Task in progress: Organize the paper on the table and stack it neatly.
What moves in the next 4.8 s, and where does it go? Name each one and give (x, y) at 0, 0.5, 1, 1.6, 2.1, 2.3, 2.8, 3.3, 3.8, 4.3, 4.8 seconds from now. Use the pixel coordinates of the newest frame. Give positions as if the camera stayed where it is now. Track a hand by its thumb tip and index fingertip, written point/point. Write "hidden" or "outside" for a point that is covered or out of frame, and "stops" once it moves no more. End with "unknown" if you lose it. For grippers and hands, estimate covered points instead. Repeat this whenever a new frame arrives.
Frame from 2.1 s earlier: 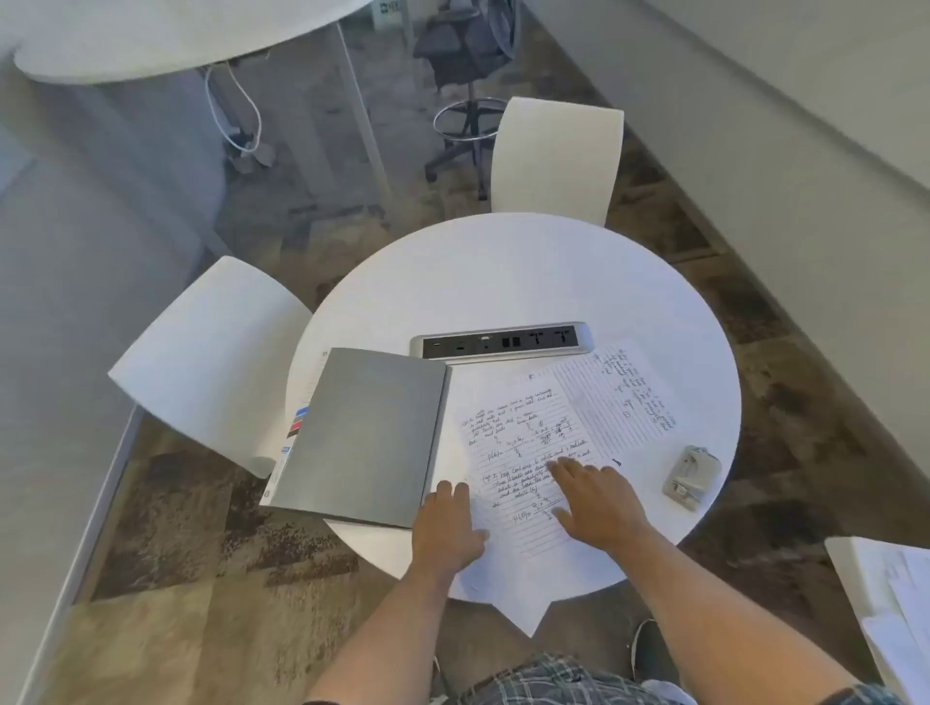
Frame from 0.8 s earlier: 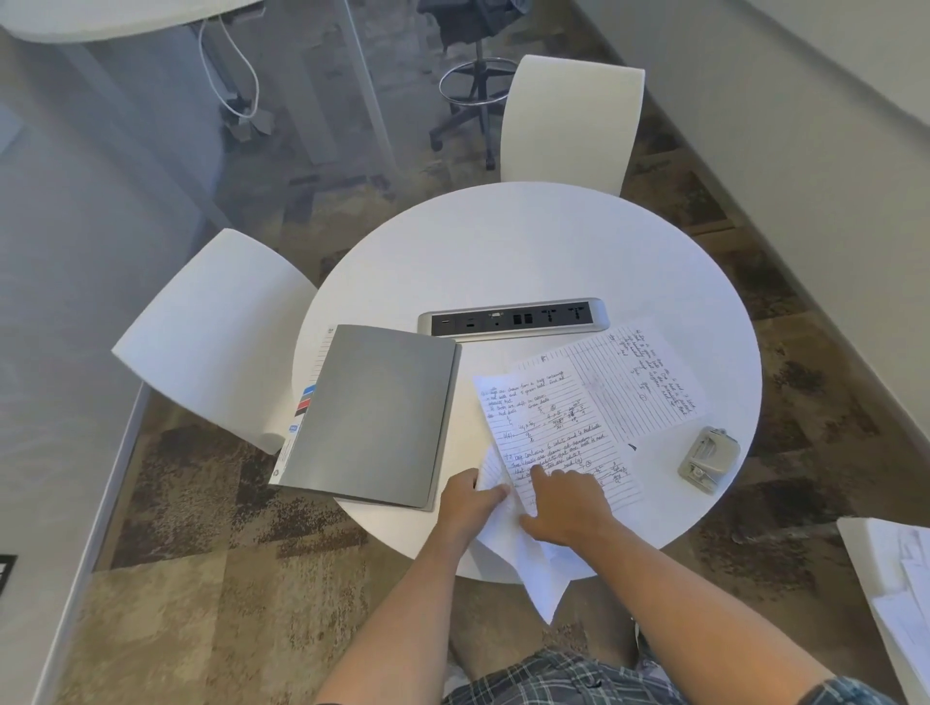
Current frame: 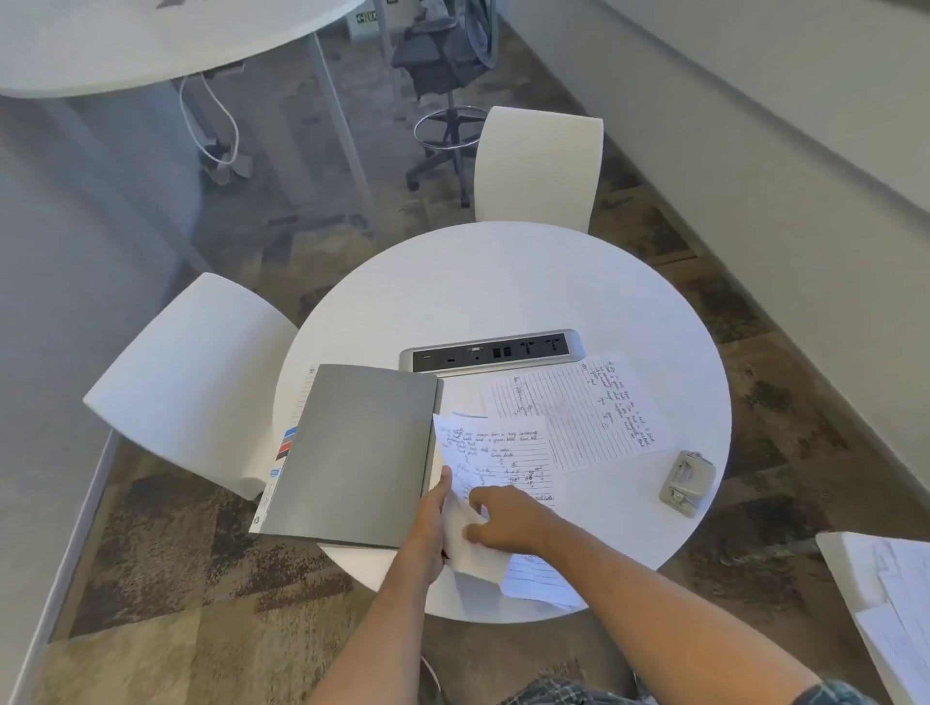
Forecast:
stack of handwritten lined papers: (498, 487) (467, 493) (401, 490) (414, 496) (437, 502) (445, 508) (440, 485) (482, 488) (504, 465) (515, 463) (493, 453)
single handwritten lined sheet: (578, 414) (578, 414) (540, 431) (533, 447) (532, 441) (467, 450) (442, 500) (470, 527) (492, 510) hidden hidden
left hand: (454, 470)/(485, 490) (437, 493)/(444, 486) (371, 496)/(372, 476) (380, 509)/(386, 485) (395, 515)/(357, 459) (401, 515)/(407, 473) (420, 501)/(408, 477) (440, 491)/(428, 441) (471, 463)/(461, 442) (475, 490)/(473, 464) (491, 441)/(495, 436)
right hand: (470, 530)/(479, 523) (513, 452)/(521, 448) (532, 483)/(546, 462) (499, 539)/(507, 477) (508, 480)/(510, 473) (480, 505)/(477, 494) (498, 542)/(481, 525) (534, 454)/(522, 470) (531, 440)/(527, 418) (548, 493)/(546, 462) (493, 455)/(500, 422)

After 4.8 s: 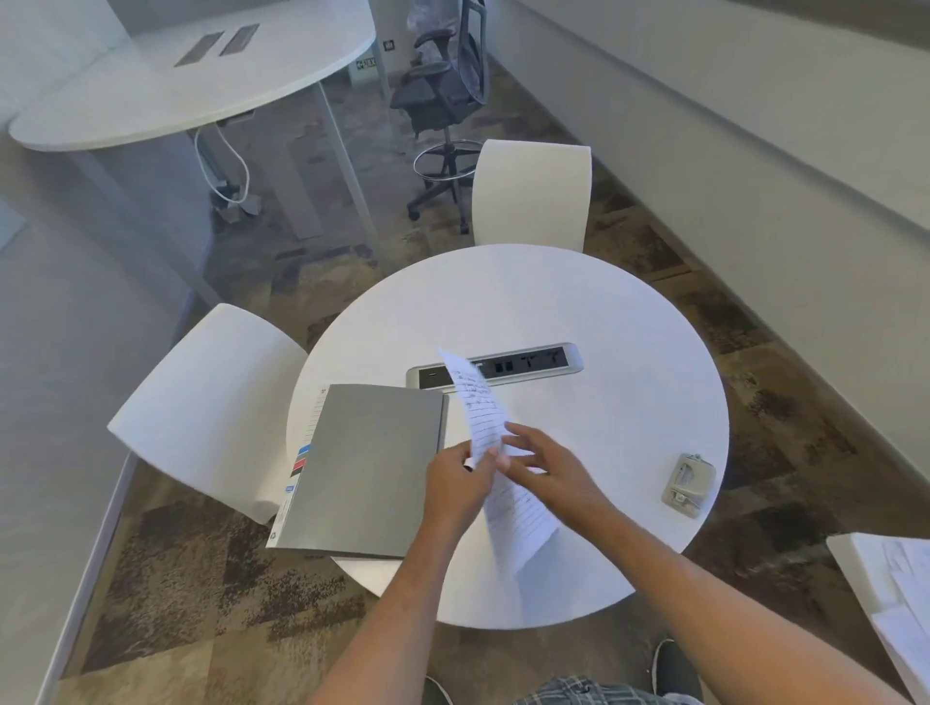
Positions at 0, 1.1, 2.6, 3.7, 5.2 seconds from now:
stack of handwritten lined papers: (497, 458) (520, 471) (518, 449) (512, 471) (516, 465)
left hand: (495, 446)/(499, 442) (484, 464)/(463, 449) (509, 437)/(511, 430) (471, 463)/(490, 443) (498, 442)/(494, 409)
right hand: (497, 458)/(503, 429) (591, 432)/(570, 441) (515, 430)/(507, 431) (534, 427)/(533, 439) (514, 431)/(501, 422)

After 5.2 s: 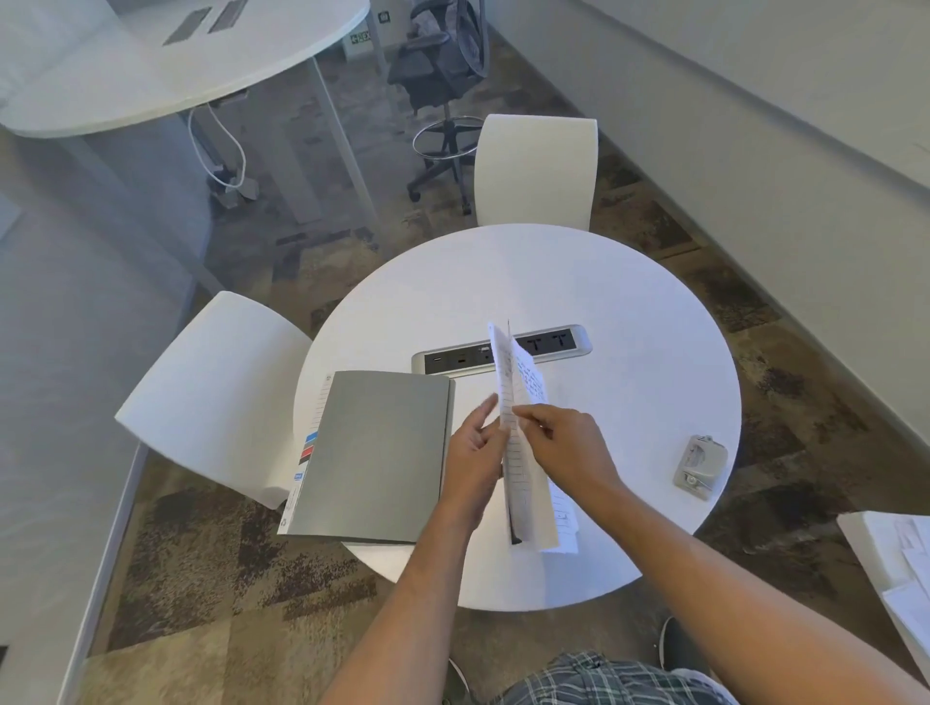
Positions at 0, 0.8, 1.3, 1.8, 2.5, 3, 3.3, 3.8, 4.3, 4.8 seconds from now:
stack of handwritten lined papers: (526, 451) (539, 456) (520, 439) (524, 444) (521, 449) (539, 426) (544, 435) (529, 437) (546, 466) (562, 464)
left hand: (507, 428)/(502, 394) (528, 432)/(515, 409) (475, 442)/(477, 413) (487, 433)/(495, 406) (494, 425)/(497, 410) (510, 433)/(501, 404) (525, 473)/(513, 438) (513, 456)/(501, 436) (520, 456)/(511, 435) (555, 431)/(559, 420)
right hand: (523, 417)/(510, 407) (525, 408)/(520, 416) (559, 405)/(551, 412) (544, 410)/(535, 418) (551, 412)/(581, 386) (583, 411)/(587, 379) (581, 446)/(582, 421) (587, 463)/(582, 441) (591, 467)/(587, 448) (568, 427)/(544, 428)

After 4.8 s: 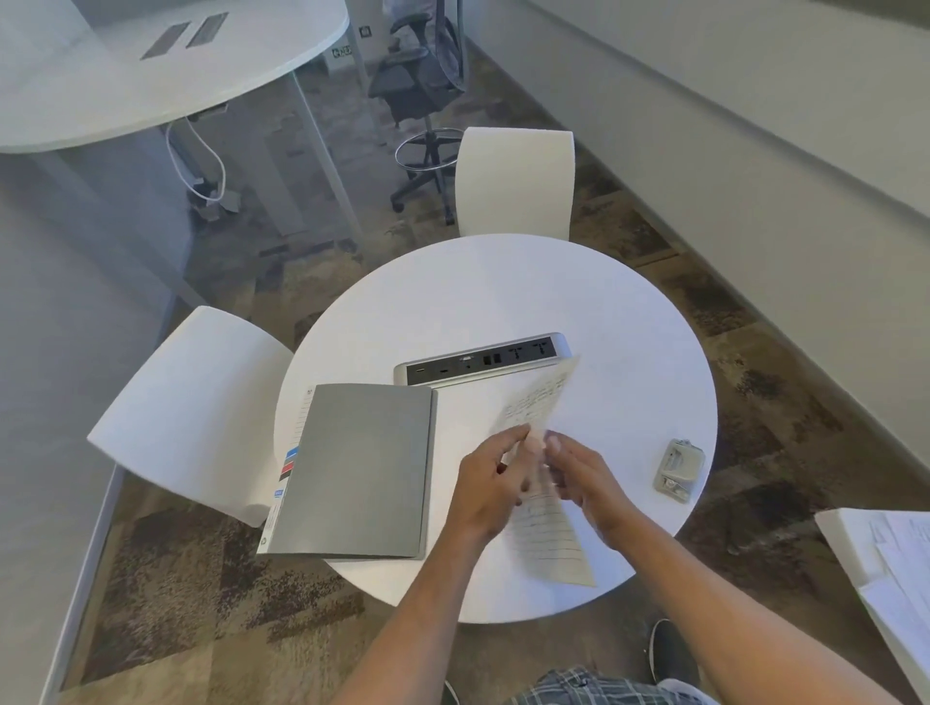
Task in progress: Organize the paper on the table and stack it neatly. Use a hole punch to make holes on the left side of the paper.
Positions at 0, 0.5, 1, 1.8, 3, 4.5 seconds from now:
stack of handwritten lined papers: (541, 472) (538, 469) (538, 469) (549, 467) (529, 514) (571, 514)
small grey metal hole punch: (679, 470) (679, 470) (679, 470) (679, 470) (680, 467) (534, 482)
left hand: (533, 439)/(537, 428) (527, 452)/(504, 426) (526, 445)/(507, 430) (535, 455)/(536, 435) (488, 515)/(495, 500) (532, 484)/(531, 463)
right hand: (545, 435)/(524, 437) (568, 462)/(555, 435) (537, 446)/(527, 420) (551, 454)/(539, 425) (681, 471)/(707, 472) (527, 491)/(530, 468)

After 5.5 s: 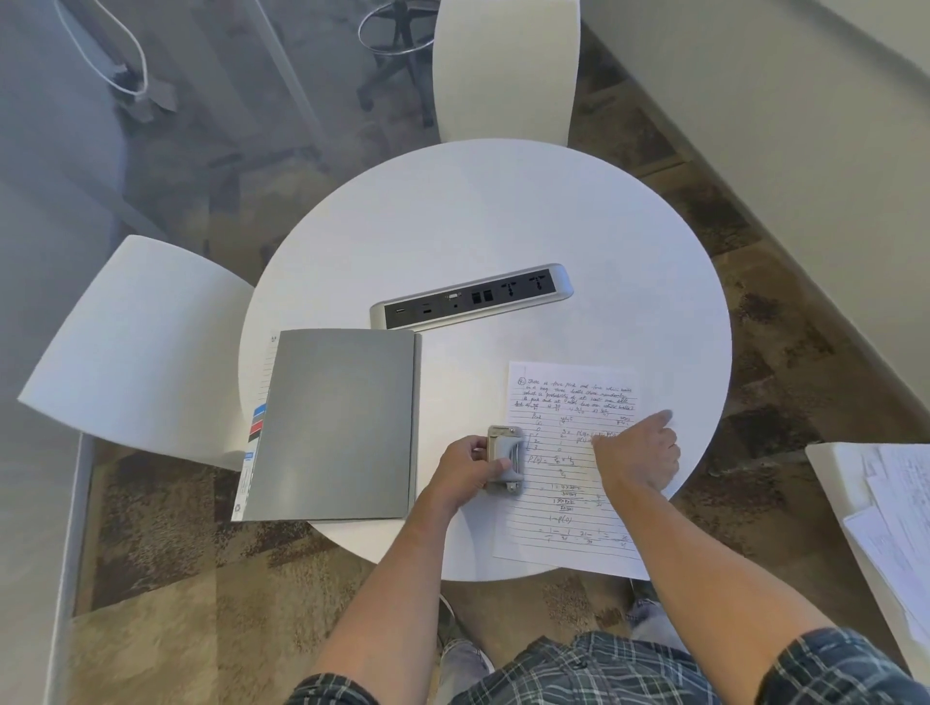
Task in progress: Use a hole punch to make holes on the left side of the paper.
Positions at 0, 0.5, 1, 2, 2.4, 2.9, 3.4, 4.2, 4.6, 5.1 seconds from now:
stack of handwritten lined papers: (571, 465) (570, 464) (574, 463) (577, 463) (582, 457) (571, 457) (563, 461) (548, 460) stops
small grey metal hole punch: (504, 459) (509, 457) (510, 460) (485, 448) (483, 440) stops
left hand: (509, 466)/(498, 451) (509, 463)/(503, 446) (509, 465)/(501, 448) (479, 454)/(476, 442) (479, 441)/(469, 438) (476, 444)/(463, 447) (473, 444)/(466, 451) (472, 435)/(461, 447) (472, 436)/(459, 444) (470, 439)/(451, 448)
right hand: (602, 444)/(670, 419) (597, 432)/(636, 442) (606, 425)/(636, 440) (611, 438)/(615, 435) (621, 429)/(619, 425) (614, 426)/(610, 423) (608, 431)/(603, 429) (588, 429)/(594, 444) stops

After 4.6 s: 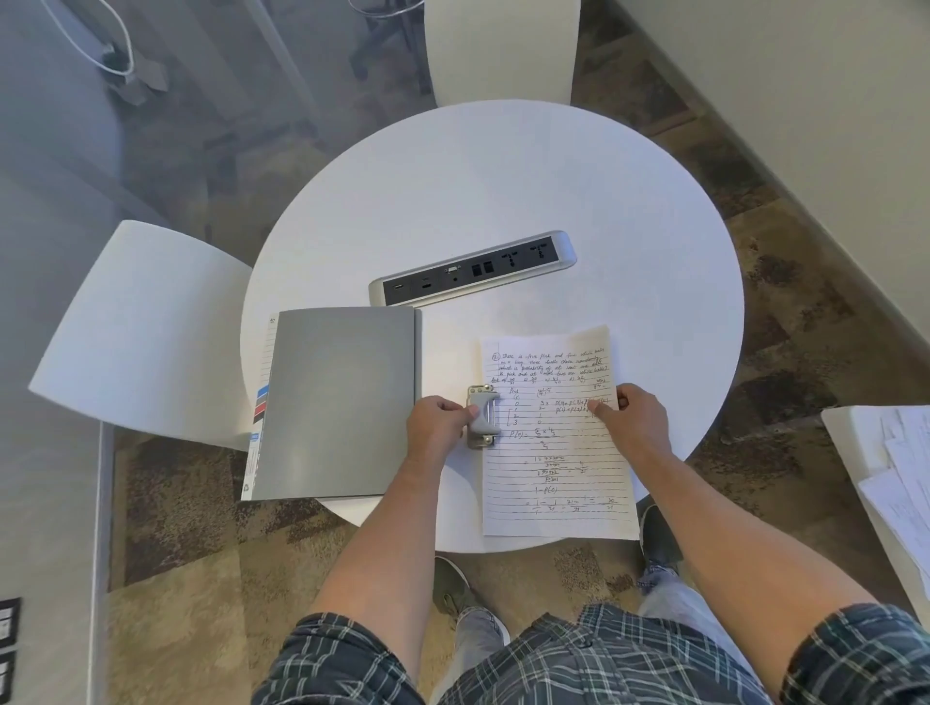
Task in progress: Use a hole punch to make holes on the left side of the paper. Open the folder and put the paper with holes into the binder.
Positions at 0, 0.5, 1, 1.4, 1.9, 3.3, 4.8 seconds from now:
stack of handwritten lined papers: (555, 433) (554, 433) (555, 433) (556, 433) (596, 425) (582, 414) (540, 401)
small grey metal hole punch: (484, 416) (483, 417) (483, 416) (485, 416) (486, 416) hidden (615, 363)
grey ring binder folder: (337, 403) (337, 403) (337, 403) (337, 403) (337, 403) (337, 403) (335, 426)
left hand: (475, 411)/(463, 419) (474, 414)/(454, 423) (479, 415)/(453, 430) (477, 404)/(457, 419) (481, 417)/(477, 419) (450, 413)/(460, 393) (212, 508)/(187, 475)
right hand: (591, 402)/(610, 414) (590, 403)/(605, 411) (590, 405)/(606, 411) (596, 400)/(606, 410) (644, 393)/(649, 404) (627, 377)/(625, 381) (443, 492)/(423, 435)

